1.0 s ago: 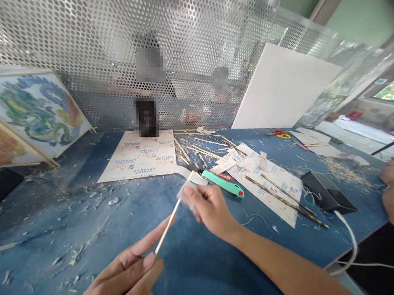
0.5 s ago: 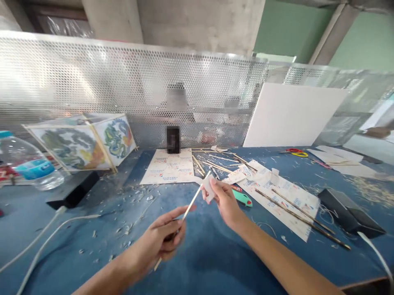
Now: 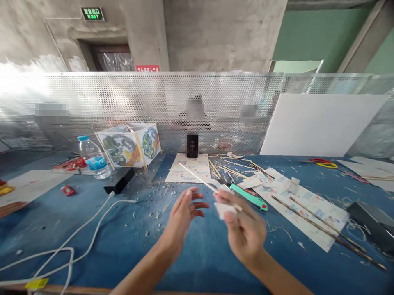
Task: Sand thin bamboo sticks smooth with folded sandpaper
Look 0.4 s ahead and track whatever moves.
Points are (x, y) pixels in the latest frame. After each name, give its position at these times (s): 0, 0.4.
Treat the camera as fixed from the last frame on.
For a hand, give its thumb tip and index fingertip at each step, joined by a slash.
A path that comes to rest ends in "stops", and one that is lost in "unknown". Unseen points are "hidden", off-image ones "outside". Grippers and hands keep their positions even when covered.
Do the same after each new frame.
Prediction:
thin bamboo stick: (208, 186) (191, 189)
small folded sandpaper: (225, 210) (223, 233)
right hand: (226, 211)/(214, 202) (219, 225)/(214, 238)

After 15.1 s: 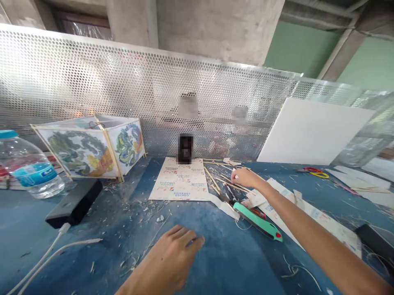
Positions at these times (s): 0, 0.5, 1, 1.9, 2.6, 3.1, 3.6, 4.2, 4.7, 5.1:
thin bamboo stick: hidden hidden (215, 162) (177, 213) (223, 251) (228, 244) (211, 239) (192, 234) (181, 233) (188, 241)
small folded sandpaper: (235, 174) hidden hidden hidden (203, 224) stops
mint green utility knife: (255, 220) (255, 220) (255, 220) (255, 220) (255, 220) (255, 220) (255, 220) (245, 209) (239, 205) (239, 209)
left hand: (189, 253)/(208, 247) (184, 240)/(200, 233) (190, 243)/(192, 230) (177, 210)/(183, 209) (217, 262)/(216, 280) unknown
right hand: (231, 181)/(230, 176) (233, 168)/(233, 165) (221, 163)/(221, 159) (184, 232)/(184, 237) (260, 222)/(248, 214) (256, 223)/(255, 225) (242, 232)/(239, 239) (244, 208)/(246, 205) (245, 203)/(239, 207) (239, 210)/(234, 197)

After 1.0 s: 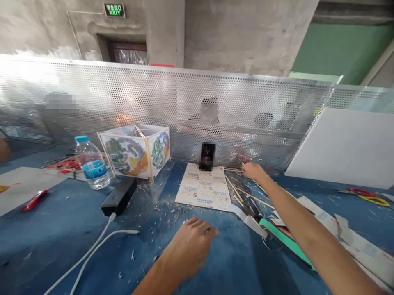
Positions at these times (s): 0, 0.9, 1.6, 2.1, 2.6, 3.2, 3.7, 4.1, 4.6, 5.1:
thin bamboo stick: (237, 170) (210, 217) (259, 264) (265, 257) (245, 249) (226, 240) (213, 238) (218, 246) (221, 246) (226, 245)
mint green utility knife: (283, 238) (283, 238) (283, 238) (283, 238) (283, 238) (274, 226) (267, 220) (268, 224) (289, 236) (278, 282)
left hand: (217, 250)/(218, 237) (210, 215)/(213, 214) (253, 273)/(250, 292) unknown
right hand: (244, 173)/(244, 169) (219, 237)/(216, 242) (301, 241)/(285, 230) (294, 242)/(293, 244) (277, 249)/(274, 255) (274, 224)/(275, 222) (275, 219)/(267, 222) (269, 226)/(263, 211) (283, 211)/(269, 218) (267, 241)/(272, 285)

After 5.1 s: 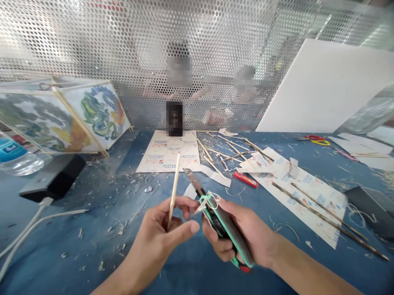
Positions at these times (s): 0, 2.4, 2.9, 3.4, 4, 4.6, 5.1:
thin bamboo stick: (172, 209) (121, 256) (179, 211) (181, 215) (184, 217) (164, 219) (158, 212)
mint green utility knife: (223, 227) (223, 205) (207, 211) (203, 217) (229, 176) (242, 191) (242, 191)
left hand: (198, 217)/(193, 209) (113, 274)/(128, 263) (185, 214)/(186, 226) (186, 218)/(183, 236) (189, 214)/(182, 239) (173, 200)/(177, 201) (169, 193)/(172, 191)
right hand: (216, 195)/(214, 233) (211, 209)/(207, 196) (203, 218)/(198, 199) (197, 224)/(195, 203) (224, 178)/(226, 171) (203, 197)/(197, 190) (191, 202)/(190, 201)

